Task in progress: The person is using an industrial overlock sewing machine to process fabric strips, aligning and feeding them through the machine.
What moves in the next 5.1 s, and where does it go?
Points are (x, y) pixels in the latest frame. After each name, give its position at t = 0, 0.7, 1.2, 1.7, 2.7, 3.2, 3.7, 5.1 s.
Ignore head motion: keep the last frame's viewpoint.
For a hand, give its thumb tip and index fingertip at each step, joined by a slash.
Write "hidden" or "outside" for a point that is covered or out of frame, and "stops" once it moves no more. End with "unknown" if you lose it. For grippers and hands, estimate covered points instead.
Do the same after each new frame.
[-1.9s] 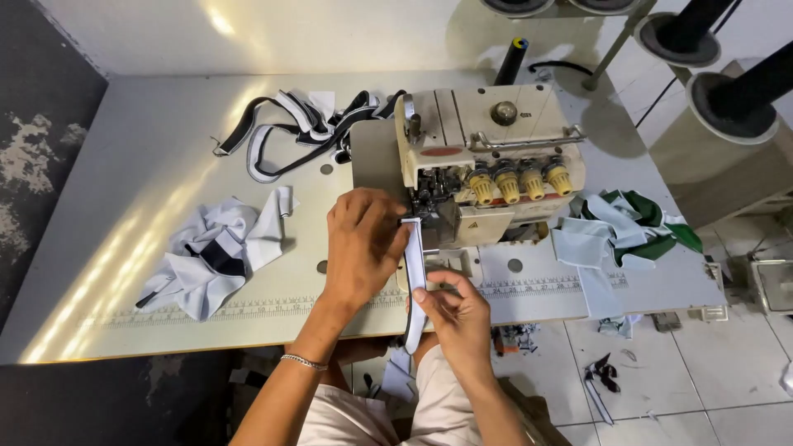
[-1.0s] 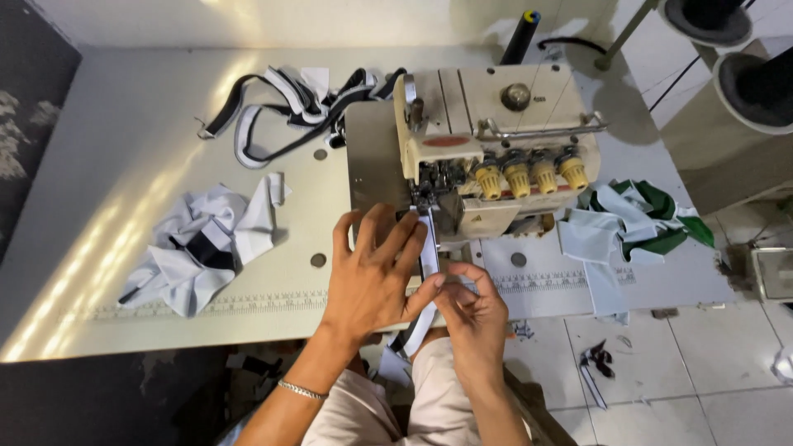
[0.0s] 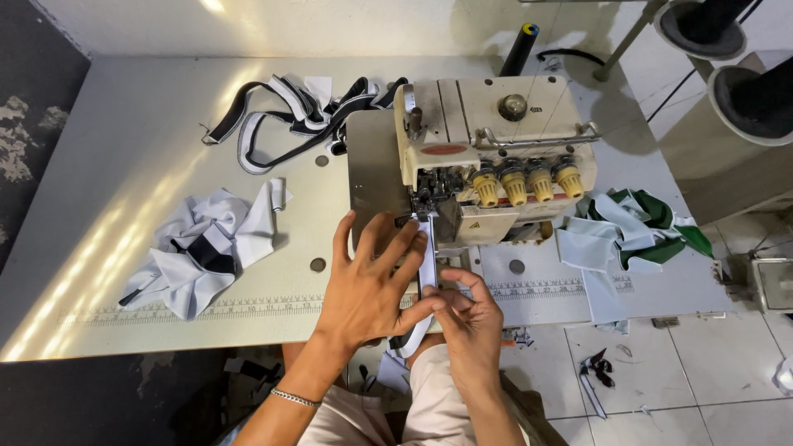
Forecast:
layered white, black and green fabric strip: (428, 273) (424, 275) (426, 271) (428, 272) (430, 263) (423, 285) (419, 285) (427, 301)
left hand: (446, 300)/(420, 242) (416, 300)/(406, 236) (428, 301)/(418, 233) (437, 314)/(411, 242) (423, 295)/(406, 247) (439, 356)/(409, 352) (398, 359)/(398, 364) (424, 405)/(423, 378)
right hand: (429, 297)/(442, 277) (427, 292)/(440, 277) (429, 295)/(440, 274) (433, 294)/(444, 274) (430, 270)/(446, 255) (427, 275)/(440, 259) (419, 332)/(420, 304) (429, 395)/(425, 349)

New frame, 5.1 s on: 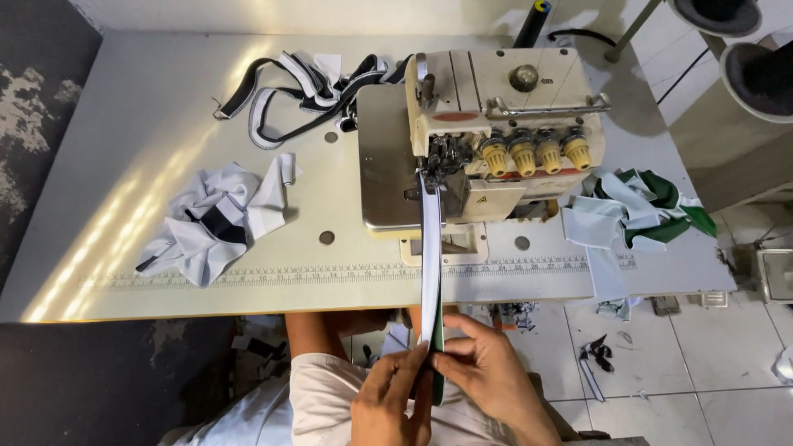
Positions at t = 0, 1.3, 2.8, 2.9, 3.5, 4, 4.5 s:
left hand: (427, 369)/(427, 343) (401, 372)/(421, 371) (433, 216)/(426, 263) (434, 219)/(431, 259) (453, 231)/(452, 250) (458, 231)/(405, 266) (439, 364)/(401, 321)
right hand: (431, 362)/(428, 320) (427, 355)/(439, 326) (430, 360)/(430, 356) (432, 360)/(428, 344) (426, 334)/(424, 324) (423, 293)/(422, 282) (427, 270)/(421, 258)

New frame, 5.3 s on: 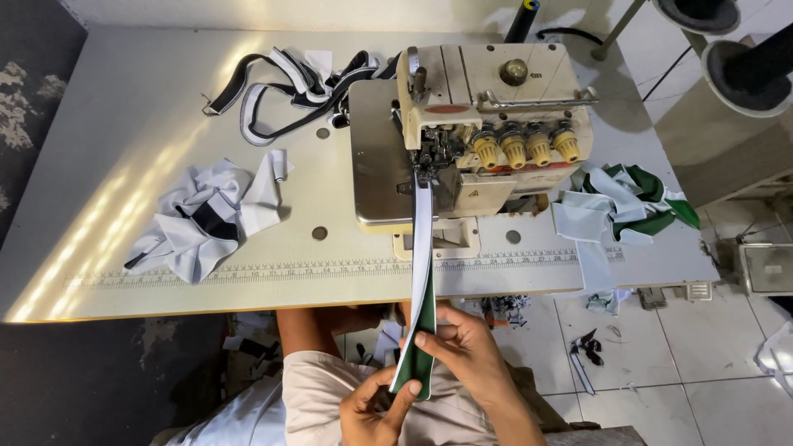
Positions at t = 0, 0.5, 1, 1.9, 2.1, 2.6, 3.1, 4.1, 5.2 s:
layered white, black and green fabric strip: (421, 273) (423, 274) (423, 273) (423, 271) (426, 272) (432, 269) (429, 265) (428, 226) (426, 210)
left hand: (418, 383)/(411, 370) (423, 389)/(419, 368) (420, 391)/(417, 366) (415, 388)/(420, 367) (424, 400)/(423, 389) (428, 228)/(437, 245) (426, 214)/(401, 263) (445, 225)/(445, 235) (447, 231)/(437, 255)
right hand: (414, 338)/(408, 321) (420, 363)/(417, 343) (420, 372)/(421, 338) (420, 371)/(422, 339) (416, 368)/(426, 344) (423, 368)/(421, 358) (421, 368)/(421, 350) (419, 310)/(417, 301) (418, 276)/(415, 260)

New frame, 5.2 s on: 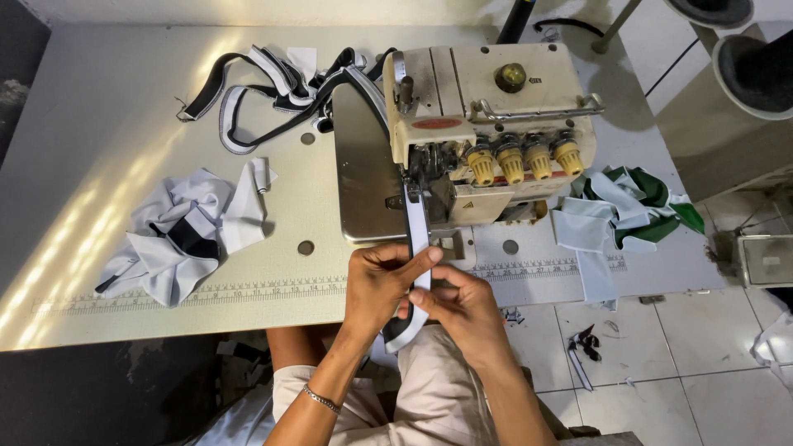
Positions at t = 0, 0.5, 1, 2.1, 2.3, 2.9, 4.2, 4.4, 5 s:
layered white, black and green fabric strip: (416, 225) (412, 245) (414, 250) (416, 255) (414, 254) (417, 253) (421, 245) (419, 234) (418, 228)
left hand: (438, 250)/(428, 276) (427, 387)/(380, 350) (388, 384)/(392, 374) (418, 409)/(409, 384) (420, 415)/(414, 389) (412, 413)/(417, 391) (433, 317)/(401, 349) (422, 240)/(432, 246) (438, 245)/(439, 259)
right hand: (409, 296)/(406, 277) (408, 286)/(401, 274) (400, 345)/(393, 324) (413, 381)/(414, 357) (416, 394)/(415, 359) (422, 400)/(420, 357) (417, 391)/(411, 377) (417, 388)/(417, 362) (414, 371)/(414, 357)

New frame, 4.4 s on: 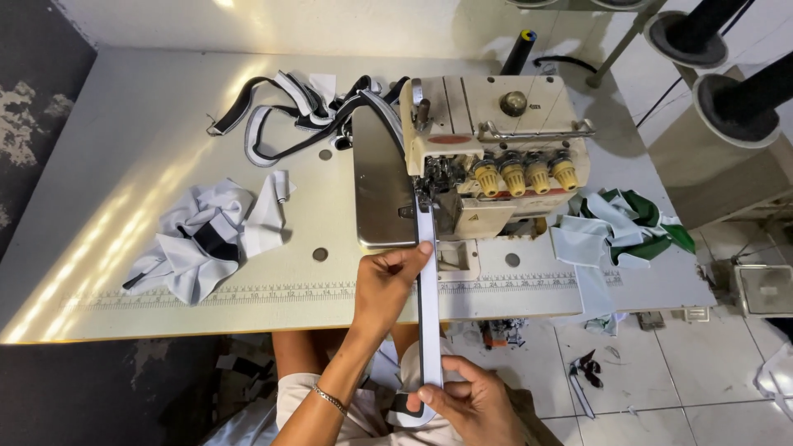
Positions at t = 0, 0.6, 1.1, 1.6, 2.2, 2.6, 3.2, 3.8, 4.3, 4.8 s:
layered white, black and green fabric strip: (426, 243) (425, 237) (424, 228) (424, 246) (422, 255) (424, 260) stops
left hand: (429, 246)/(438, 254) (444, 251)/(445, 265) (449, 253)/(420, 285) (437, 369)/(401, 318) (390, 373)/(402, 387) (412, 393)/(411, 382) (394, 390)/(399, 380) (403, 372)/(391, 364) (385, 364)/(392, 371) (412, 386)/(420, 393)
right hand: (421, 390)/(421, 367) (418, 374)/(418, 361) (415, 311)/(415, 295) (422, 285)/(416, 275) (405, 342)/(402, 328) (416, 369)/(410, 354) (416, 358)/(400, 334) (412, 345)/(400, 346) (409, 344)/(396, 335) (412, 360)/(405, 345)

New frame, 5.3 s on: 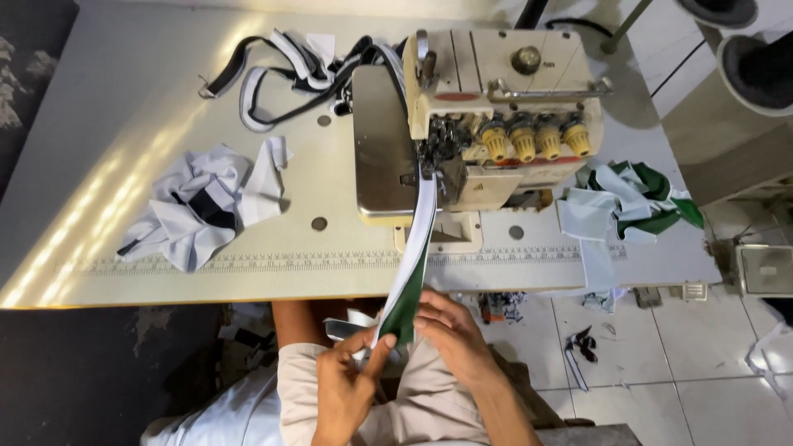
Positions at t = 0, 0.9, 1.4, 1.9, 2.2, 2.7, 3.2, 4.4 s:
left hand: (391, 337)/(395, 334) (415, 366)/(405, 350) (423, 376)/(420, 352) (417, 377)/(422, 351) (414, 377)/(425, 364) (422, 209)/(448, 233) (436, 205)/(441, 232) (397, 333)/(412, 322)
right hand: (409, 321)/(399, 303) (412, 342)/(413, 328) (423, 366)/(422, 324) (427, 371)/(430, 325) (421, 355)/(416, 332) (429, 358)/(422, 348) (425, 357)/(421, 359) (425, 348)/(418, 348)

